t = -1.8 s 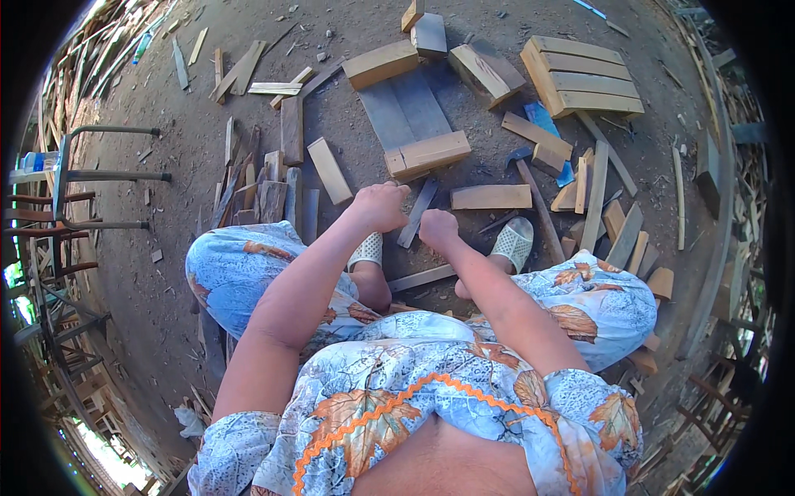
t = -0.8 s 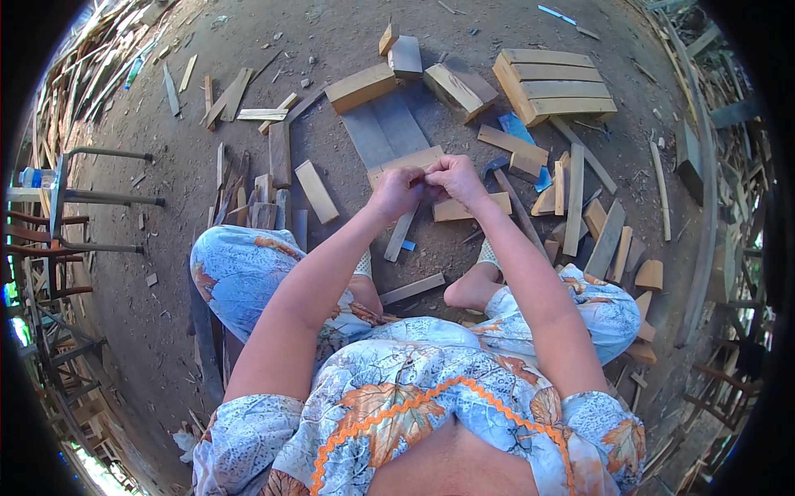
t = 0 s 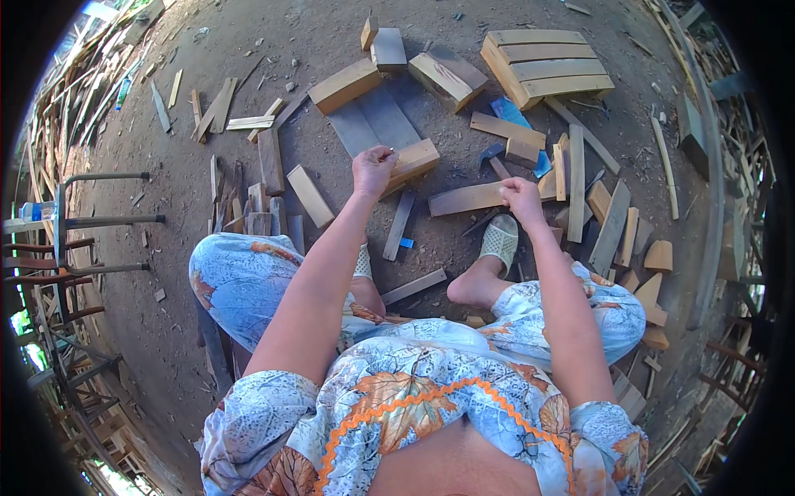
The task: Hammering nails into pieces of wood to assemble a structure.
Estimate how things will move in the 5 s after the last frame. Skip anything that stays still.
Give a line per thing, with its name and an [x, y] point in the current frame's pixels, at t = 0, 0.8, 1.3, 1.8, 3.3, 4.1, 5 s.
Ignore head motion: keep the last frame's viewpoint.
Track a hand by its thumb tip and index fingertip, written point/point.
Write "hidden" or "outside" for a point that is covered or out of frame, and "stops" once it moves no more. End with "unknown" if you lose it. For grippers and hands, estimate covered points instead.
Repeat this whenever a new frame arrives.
claw hammer with wooden handle: [506, 179] [510, 183] [511, 157] [404, 160] [411, 164] [392, 165] [381, 165]
left hand: [395, 154]/[390, 154] [396, 160]/[392, 156] [397, 161]/[394, 159] [402, 162]/[400, 160] [406, 171]/[394, 152] [405, 183]/[393, 160] [407, 166]/[404, 152]
right hand: [499, 190]/[501, 184] [523, 217]/[528, 202] [523, 186]/[529, 181] [461, 185]/[464, 170] [467, 192]/[468, 178] [462, 192]/[462, 179] [457, 189]/[458, 175]

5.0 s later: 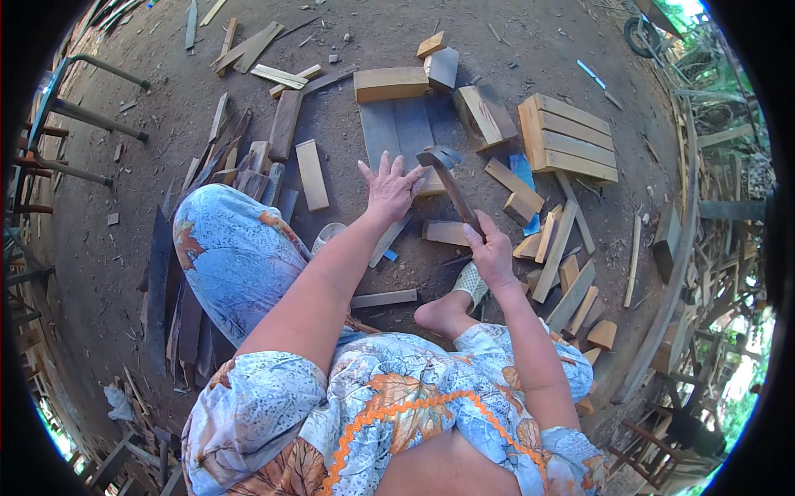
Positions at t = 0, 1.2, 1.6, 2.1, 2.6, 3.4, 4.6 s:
claw hammer with wooden handle: [457, 193] [467, 190] [462, 190] [468, 186] [479, 182] [463, 187] [459, 194]
right hand: [468, 226]/[470, 213] [476, 228]/[479, 210] [473, 223]/[478, 207] [477, 225]/[481, 207] [487, 226]/[487, 209] [476, 218]/[476, 209] [476, 219]/[472, 213]

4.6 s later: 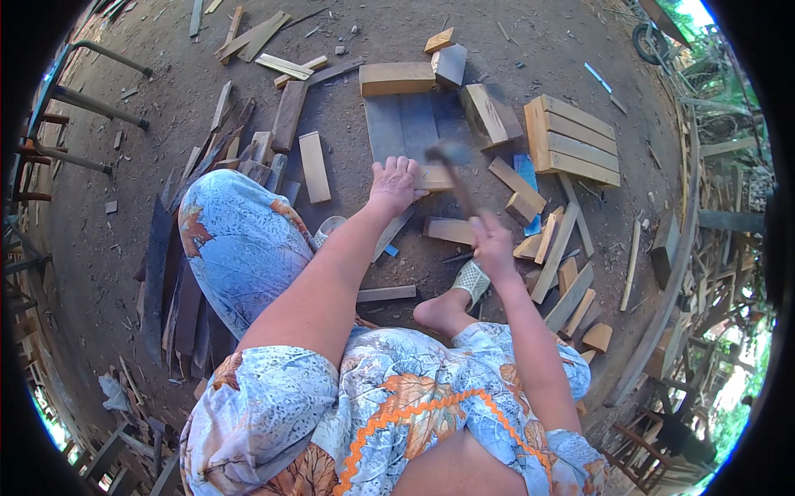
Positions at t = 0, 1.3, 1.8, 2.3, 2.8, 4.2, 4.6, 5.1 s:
claw hammer with wooden handle: [463, 192] [499, 186] [482, 191] [477, 194] [474, 193] [485, 192] [453, 209] [464, 200]
right hand: [479, 218]/[475, 211] [497, 220]/[484, 222] [481, 221]/[481, 232] [477, 221]/[478, 230] [476, 220]/[479, 232] [493, 219]/[486, 229] [464, 230]/[466, 227] [479, 224]/[477, 222]

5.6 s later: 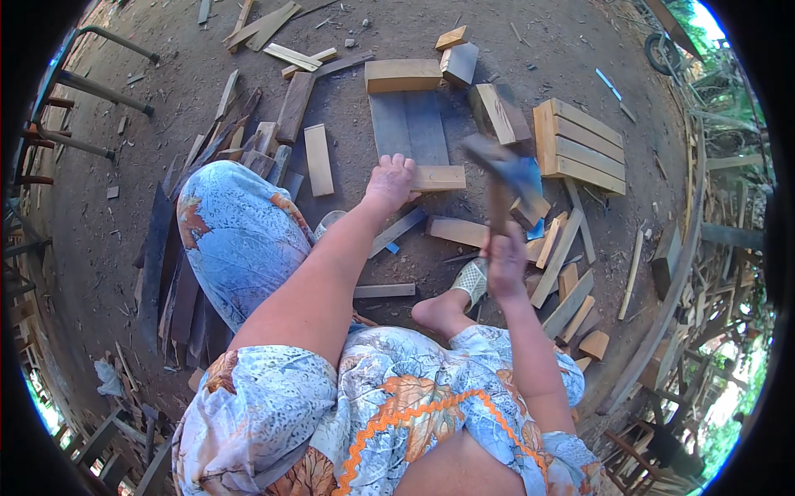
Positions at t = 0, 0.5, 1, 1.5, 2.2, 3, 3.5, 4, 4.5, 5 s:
claw hammer with wooden handle: [499, 201] [522, 200] [515, 192] [500, 187] [520, 201] [466, 206] [462, 205] [458, 207] [494, 202] [511, 203]
right hand: [491, 231]/[483, 226] [510, 232]/[496, 228] [509, 230]/[497, 228] [502, 222]/[492, 227] [504, 223]/[491, 229] [475, 224]/[480, 231] [475, 224]/[474, 232] [476, 226]/[478, 231] [488, 227]/[480, 229] [508, 227]/[493, 232]

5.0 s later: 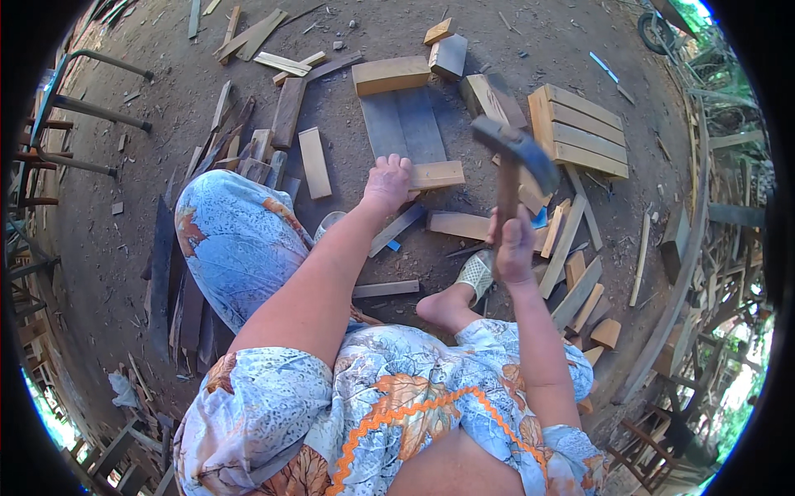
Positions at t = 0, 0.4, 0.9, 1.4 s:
claw hammer with wooden handle: [507, 192] [483, 179] [474, 184] [458, 196]
right hand: [505, 217]/[491, 223] [494, 211]/[486, 223] [485, 212]/[485, 223] [472, 218]/[473, 224]

